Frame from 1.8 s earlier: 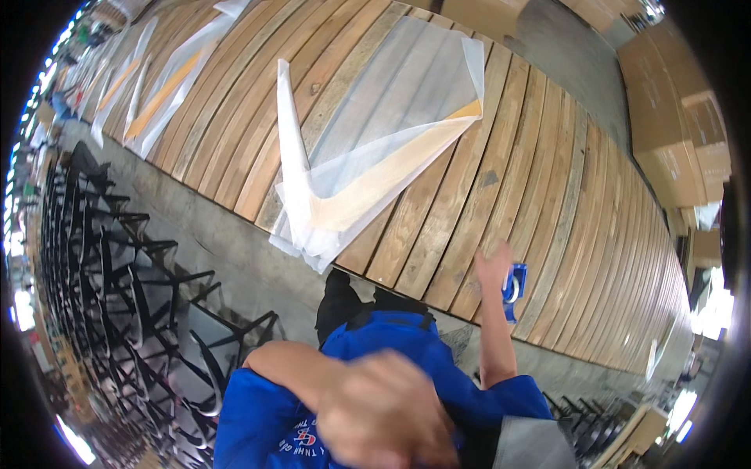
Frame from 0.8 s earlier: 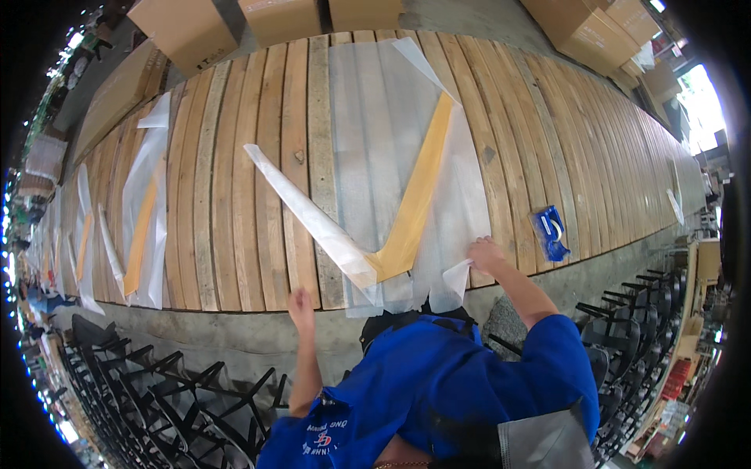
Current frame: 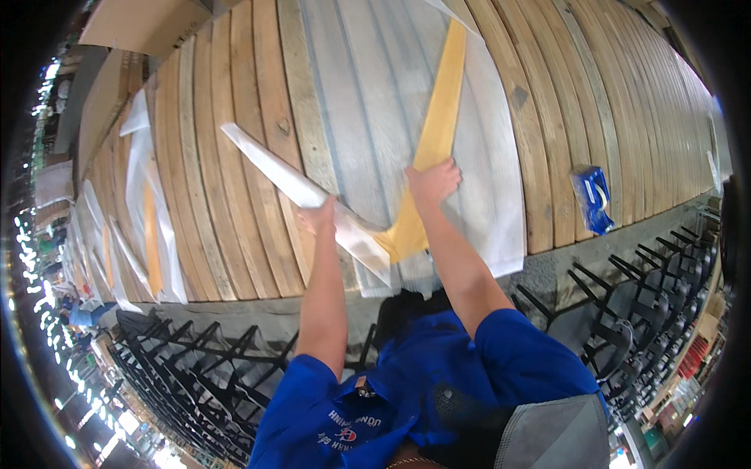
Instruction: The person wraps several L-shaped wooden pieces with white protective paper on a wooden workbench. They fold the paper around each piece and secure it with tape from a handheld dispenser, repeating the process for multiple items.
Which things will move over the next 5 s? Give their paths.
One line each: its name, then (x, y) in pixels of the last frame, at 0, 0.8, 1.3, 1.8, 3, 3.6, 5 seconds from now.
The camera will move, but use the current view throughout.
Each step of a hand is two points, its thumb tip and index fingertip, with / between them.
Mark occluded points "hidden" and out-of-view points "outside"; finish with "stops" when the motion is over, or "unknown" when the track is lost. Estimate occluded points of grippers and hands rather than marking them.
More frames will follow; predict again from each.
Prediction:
L-shaped wooden piece: (413, 211) (370, 140) (367, 130) (367, 130) (367, 130) (367, 130) (305, 82)
white protective wrapping sheet: (417, 135) (417, 135) (417, 135) (366, 142) (366, 74) (342, 65) (264, 24)
left hand: (336, 195)/(301, 206) (318, 192)/(296, 212) (371, 258)/(344, 249) (374, 264)/(373, 257) (393, 132)/(394, 115) (355, 184)/(354, 161) (327, 101)/(318, 82)
right hand: (411, 169)/(453, 161) (341, 108)/(361, 73) (466, 180)/(501, 164) (479, 224)/(484, 224) (455, 127)/(462, 133) (398, 207)/(391, 193) (324, 79)/(354, 50)

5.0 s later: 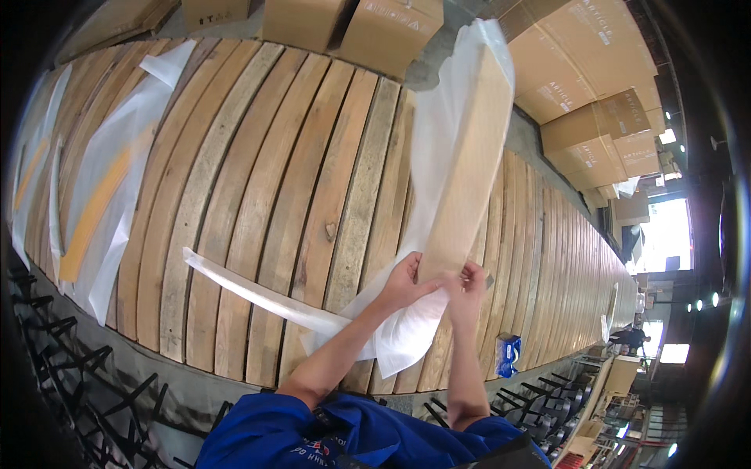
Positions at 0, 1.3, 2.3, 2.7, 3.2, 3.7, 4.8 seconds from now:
blue tape dispenser: (507, 355) (507, 355) (507, 355) (507, 355) (507, 355) (507, 355) (468, 361)
L-shaped wooden piece: (440, 264) (404, 368) (401, 434) outside (413, 454) (395, 421) (396, 432)
white protective wrapping sheet: (448, 193) (374, 199) (437, 304) (288, 307) (285, 356) (272, 364) (269, 388)
left hand: (439, 284)/(431, 257) (432, 347)/(432, 291) (378, 398)/(395, 363) (331, 439)/(345, 402) outside outside/(257, 455) outside/(255, 467)
right hand: (447, 267)/(465, 252) (317, 401)/(316, 411) (467, 322)/(445, 320) outside outside (430, 403)/(438, 392) (459, 355)/(463, 359)

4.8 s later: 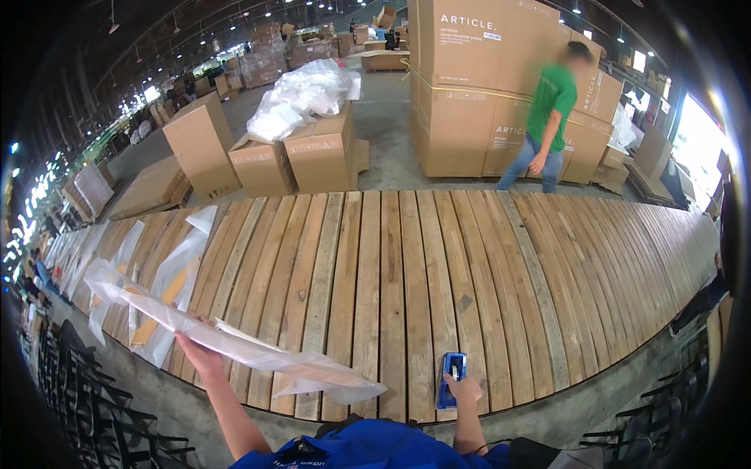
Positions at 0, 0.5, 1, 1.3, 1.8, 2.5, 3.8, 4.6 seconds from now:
L-shaped wooden piece: (264, 358) (240, 372) (242, 375) (238, 365) (239, 334) (211, 306) (339, 318) (343, 343)
white protective wrapping sheet: (223, 342) (201, 348) (205, 349) (205, 337) (224, 287) (213, 270) (338, 270) (352, 321)
left hand: (175, 331)/(174, 306) (176, 342)/(178, 310) (178, 343)/(181, 310) (185, 332)/(188, 303) (219, 287)/(220, 271) (230, 292)/(229, 272) (330, 365)/(327, 361) (327, 374)/(324, 370)
right hand: (450, 379)/(465, 385) (458, 384)/(457, 389) (457, 413)/(458, 418) (451, 420)/(459, 421) (284, 334)/(286, 339) (245, 301)/(269, 320) (352, 330)/(362, 325) (361, 352)/(374, 353)

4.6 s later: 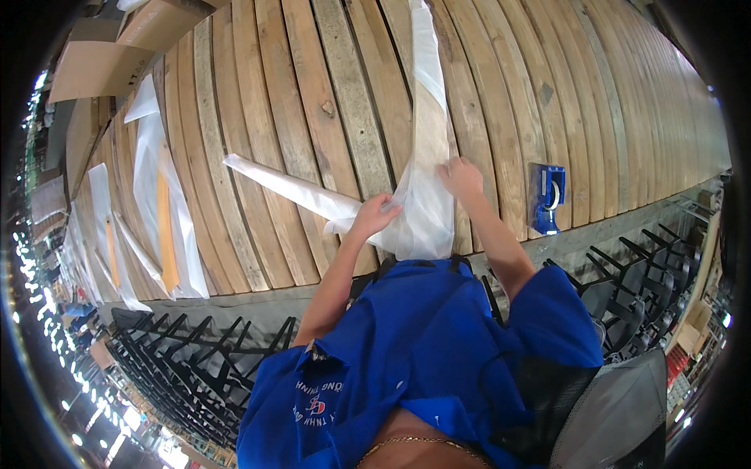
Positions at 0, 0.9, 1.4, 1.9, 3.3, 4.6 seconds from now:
blue tape dispenser: (548, 198) (548, 198) (548, 198) (548, 198) (548, 198) (331, 273)
L-shaped wooden piece: (427, 176) (422, 197) stops
left hand: (399, 211)/(390, 203) (402, 217)/(392, 212) (402, 208)/(396, 204) (399, 210)/(395, 203) (395, 240)/(396, 220) (331, 333)/(330, 330)
right hand: (436, 171)/(448, 167) (531, 222)/(535, 216) (547, 208)/(545, 214) (542, 223)/(542, 227) (468, 215)/(475, 215) (327, 273)/(341, 245)

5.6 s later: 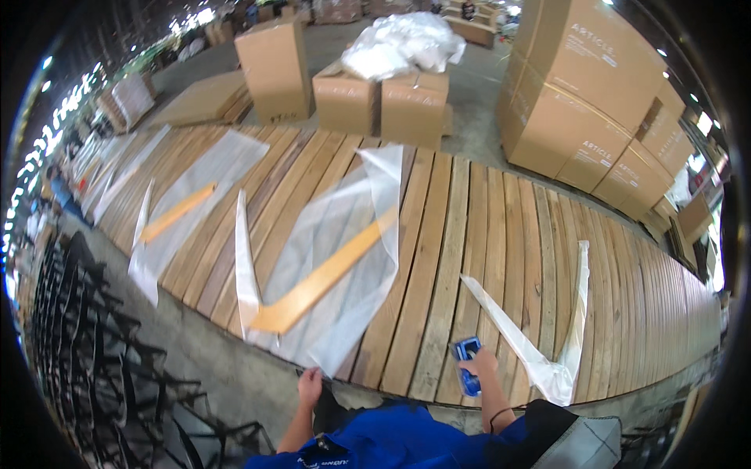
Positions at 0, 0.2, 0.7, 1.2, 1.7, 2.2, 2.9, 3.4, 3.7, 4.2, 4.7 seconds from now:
L-shaped wooden piece: (293, 303) (293, 303) (293, 303) (293, 303) (293, 303) (293, 303) (302, 307) (290, 309) (285, 290) (329, 274) (335, 262)
white protective wrapping sheet: (334, 264) (334, 264) (334, 264) (348, 248) (366, 246) (358, 247) stops
left hand: (319, 371)/(317, 368) (328, 354)/(330, 349) (265, 273)/(267, 273) (315, 202)/(309, 201) (350, 180)/(343, 181) (303, 231)/(299, 220) (265, 272)/(246, 267) (254, 258)/(237, 249) (231, 256)/(215, 253) (271, 252)/(261, 245) (274, 280)/(269, 273)
right hand: (461, 365)/(480, 354) (466, 352)/(486, 348) (351, 324)/(360, 325) (357, 222)/(365, 209) (424, 203)/(428, 206) (387, 246)/(400, 245) (313, 292)/(341, 302) (307, 296)/(332, 306) (305, 279)/(331, 280) (334, 256)/(359, 256) (336, 265)/(359, 256)

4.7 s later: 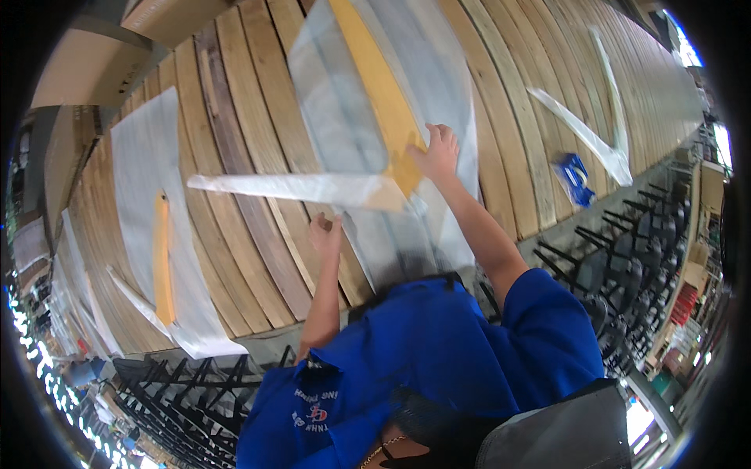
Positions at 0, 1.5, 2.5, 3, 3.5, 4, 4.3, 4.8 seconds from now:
white protective wrapping sheet: (387, 123) (396, 123) (387, 115) (380, 108) (377, 87) (356, 98) (353, 86) (364, 87)
left hand: (342, 218)/(321, 213) (344, 204)/(351, 202) (319, 221)/(325, 220) (409, 164)/(411, 144) (421, 146)/(418, 137) (387, 214)/(386, 197) (410, 129)/(395, 103) (426, 130)/(407, 104)
right hand: (410, 151)/(431, 124) (457, 212)/(442, 206) (464, 133)/(468, 122) (483, 157)/(504, 168) (451, 158)/(458, 148) (405, 211)/(401, 204) (405, 186)/(407, 175) outside

